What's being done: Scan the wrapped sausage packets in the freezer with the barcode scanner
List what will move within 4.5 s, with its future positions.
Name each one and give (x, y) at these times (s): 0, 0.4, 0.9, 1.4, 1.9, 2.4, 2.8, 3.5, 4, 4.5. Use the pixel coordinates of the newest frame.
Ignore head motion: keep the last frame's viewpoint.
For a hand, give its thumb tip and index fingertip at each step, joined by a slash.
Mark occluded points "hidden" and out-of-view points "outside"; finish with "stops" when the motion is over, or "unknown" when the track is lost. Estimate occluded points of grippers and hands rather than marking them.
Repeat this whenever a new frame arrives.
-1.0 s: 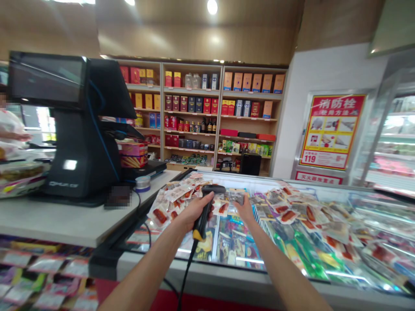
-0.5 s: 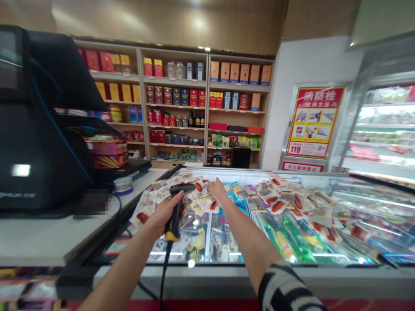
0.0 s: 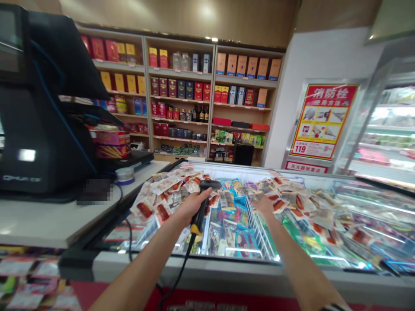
black and yellow barcode scanner: (203, 202) (200, 203) (187, 207) (186, 203) (187, 203) (194, 204) (196, 207) (200, 204) (202, 205) (212, 202)
small sausage packet with grey label: (255, 199) (237, 188) (222, 186) (218, 195) (207, 186) hidden hidden hidden hidden hidden
small sausage packet with grey label: hidden hidden hidden hidden hidden (241, 196) (247, 193) (234, 190) hidden hidden
left hand: (212, 189)/(209, 200) (211, 187)/(209, 197) (199, 190)/(197, 200) (195, 187)/(193, 197) (196, 189)/(194, 198) (202, 191)/(200, 200) (207, 192)/(205, 202) (211, 190)/(209, 199) (213, 191)/(209, 200) (222, 190)/(218, 199)
right hand: (254, 202)/(259, 199) (234, 193)/(241, 187) (217, 192)/(225, 184) (220, 201)/(228, 194) (205, 187)/(211, 181) (240, 194)/(244, 196) (242, 198)/(247, 197) (230, 193)/(237, 191) (253, 193)/(255, 189) (270, 200)/(265, 201)

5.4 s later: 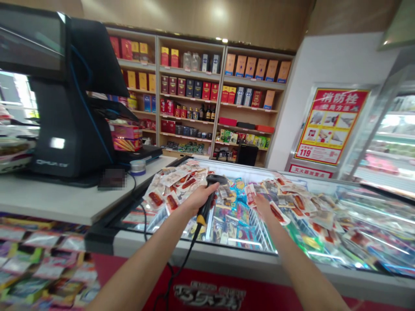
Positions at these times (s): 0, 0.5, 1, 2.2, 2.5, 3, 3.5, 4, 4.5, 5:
black and yellow barcode scanner: (207, 198) (208, 196) (209, 197) (210, 199) (211, 199) (191, 194) (218, 197) (207, 196) (200, 196) (198, 192)
clear packet of red sausage: (251, 194) (243, 188) (236, 202) (243, 192) (244, 191) (220, 185) hidden hidden hidden hidden
clear packet of long red sausage: (278, 213) (278, 213) (278, 213) (278, 213) (278, 213) (278, 213) (275, 210) (247, 192) (232, 185) (226, 184)
left hand: (219, 184)/(216, 193) (220, 184)/(216, 191) (221, 185)/(217, 192) (224, 186)/(220, 195) (224, 186)/(220, 197) (203, 181)/(199, 188) (231, 185)/(227, 192) (220, 182)/(216, 191) (212, 182)/(209, 191) (207, 181)/(203, 188)
right hand: (253, 193)/(250, 194) (242, 191)/(239, 190) (242, 201)/(242, 192) (241, 195)/(241, 186) (242, 194)/(243, 186) (225, 186)/(223, 183) (272, 210)/(277, 210) (244, 196)/(246, 187) (231, 190)/(233, 181) (230, 182)/(230, 182)

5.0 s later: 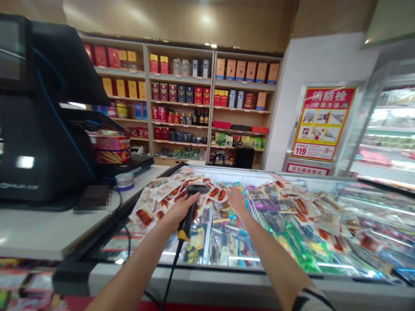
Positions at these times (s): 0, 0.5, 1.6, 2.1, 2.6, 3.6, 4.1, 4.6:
black and yellow barcode scanner: (190, 208) (201, 206) (201, 212) (193, 206) (208, 205) (204, 209) (205, 209) (198, 204)
sausage packet with yellow edge: hidden (250, 196) (233, 194) (227, 192) hidden hidden hidden hidden
sausage packet with barcode label: hidden hidden hidden hidden (270, 192) (238, 193) (236, 192) (232, 190)
left hand: (200, 194)/(197, 202) (211, 193)/(208, 202) (215, 196)/(212, 207) (204, 190)/(201, 199) (218, 192)/(215, 201) (215, 192)/(214, 205) (213, 190)/(214, 203) (208, 189)/(208, 200)
right hand: (227, 190)/(227, 190) (251, 198)/(252, 199) (240, 197)/(241, 196) (234, 193)/(233, 191) (273, 197)/(275, 193) (241, 199)/(239, 196) (236, 198)/(235, 195) (233, 195)/(232, 193)

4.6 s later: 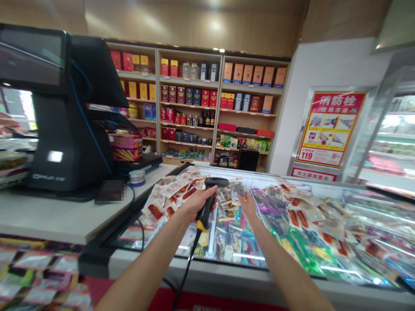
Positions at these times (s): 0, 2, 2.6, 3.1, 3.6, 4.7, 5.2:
black and yellow barcode scanner: (208, 200) (205, 204) (191, 201) (212, 203) (226, 205) (204, 200) (224, 196)
white-edged red sausage packet: hidden (235, 193) (225, 187) hidden hidden hidden hidden
small wrapped sausage packet: hidden hidden hidden hidden (275, 198) (226, 190) hidden
left hand: (217, 187)/(217, 197) (216, 188)/(213, 199) (199, 187)/(198, 195) (220, 190)/(218, 198) (236, 192)/(233, 200) (214, 187)/(211, 197) (232, 186)/(229, 194)
right hand: (239, 195)/(239, 194) (233, 201)/(230, 203) (223, 190)/(224, 196) (284, 204)/(287, 202) (275, 206)/(279, 198) (233, 188)/(234, 184) (273, 192)/(272, 186)

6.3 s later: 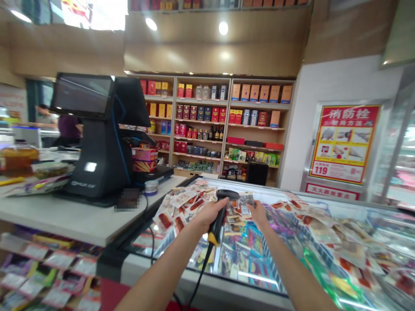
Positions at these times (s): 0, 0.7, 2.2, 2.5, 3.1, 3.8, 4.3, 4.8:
black and yellow barcode scanner: (220, 213) (206, 211) (315, 216) (311, 215) (273, 222) (265, 221) (332, 231) (379, 248)
sausage packet with grey label: (247, 202) (228, 205) hidden hidden hidden hidden hidden hidden
small red sausage packet: hidden hidden (280, 201) (279, 201) (237, 196) (207, 200) hidden hidden
left hand: (229, 198)/(228, 209) (214, 197)/(212, 205) (274, 205)/(272, 205) (279, 204)/(277, 200) (234, 203)/(236, 193) (205, 208)/(207, 198) (254, 210)/(254, 202) (318, 227)/(315, 226)
right hand: (248, 203)/(249, 203) (231, 209)/(239, 200) (310, 211)/(311, 214) (309, 210)/(309, 215) (272, 212)/(268, 225) (263, 212)/(261, 222) (329, 223)/(330, 230) (375, 238)/(373, 246)

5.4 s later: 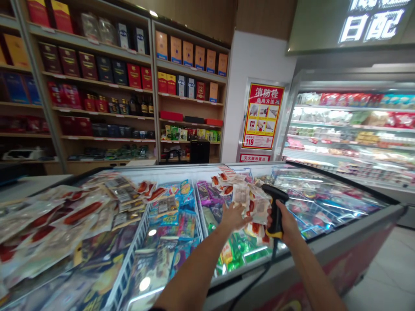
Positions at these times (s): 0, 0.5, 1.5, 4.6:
black and yellow barcode scanner: (276, 209) (292, 212) (193, 213) (60, 270)
pale wrapped sausage packet: (241, 195) (249, 207) hidden hidden
left hand: (251, 216)/(246, 207) (272, 239)/(271, 222) (138, 220)/(147, 214) (69, 270)/(88, 270)
right hand: (276, 202)/(273, 208) (293, 206)/(287, 209) (192, 208)/(192, 214) unknown

